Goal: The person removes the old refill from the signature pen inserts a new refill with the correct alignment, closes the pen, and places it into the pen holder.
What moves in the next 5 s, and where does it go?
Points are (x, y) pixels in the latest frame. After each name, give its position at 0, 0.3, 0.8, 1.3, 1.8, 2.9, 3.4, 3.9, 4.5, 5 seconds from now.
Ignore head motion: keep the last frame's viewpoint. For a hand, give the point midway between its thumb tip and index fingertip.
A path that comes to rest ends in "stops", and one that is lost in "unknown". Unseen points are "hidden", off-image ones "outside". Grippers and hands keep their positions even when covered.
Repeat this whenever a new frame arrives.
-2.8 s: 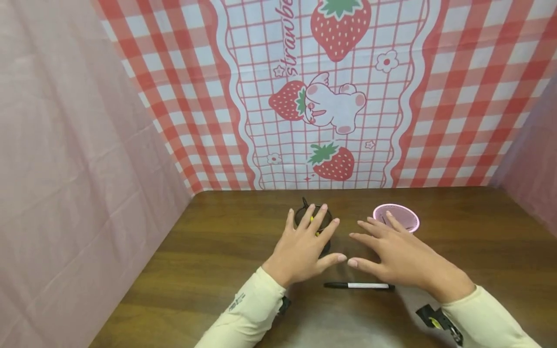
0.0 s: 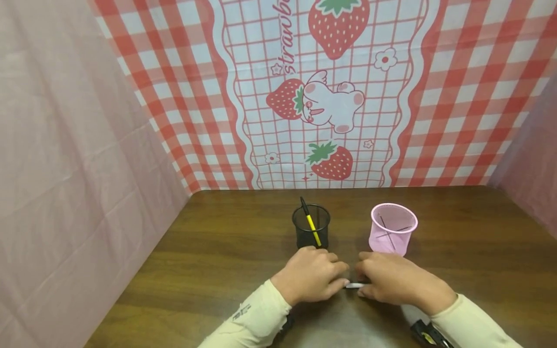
black and white pen: (355, 285) (355, 285) (354, 286) (354, 283) (353, 279) (348, 262) (347, 258) stops
left hand: (347, 277) (346, 276) (339, 275) (337, 273) (337, 271) (334, 265) (337, 259) (337, 254) stops
right hand: (365, 290) (367, 290) (367, 288) (369, 284) (370, 283) (365, 266) (366, 260) (364, 260) (364, 261) (359, 260)

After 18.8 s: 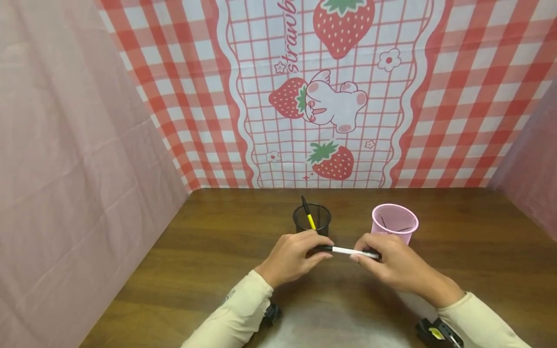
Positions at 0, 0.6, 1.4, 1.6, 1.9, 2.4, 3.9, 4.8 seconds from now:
left hand: (337, 249) (335, 251) (332, 257) (331, 257) (332, 259) (337, 251) stops

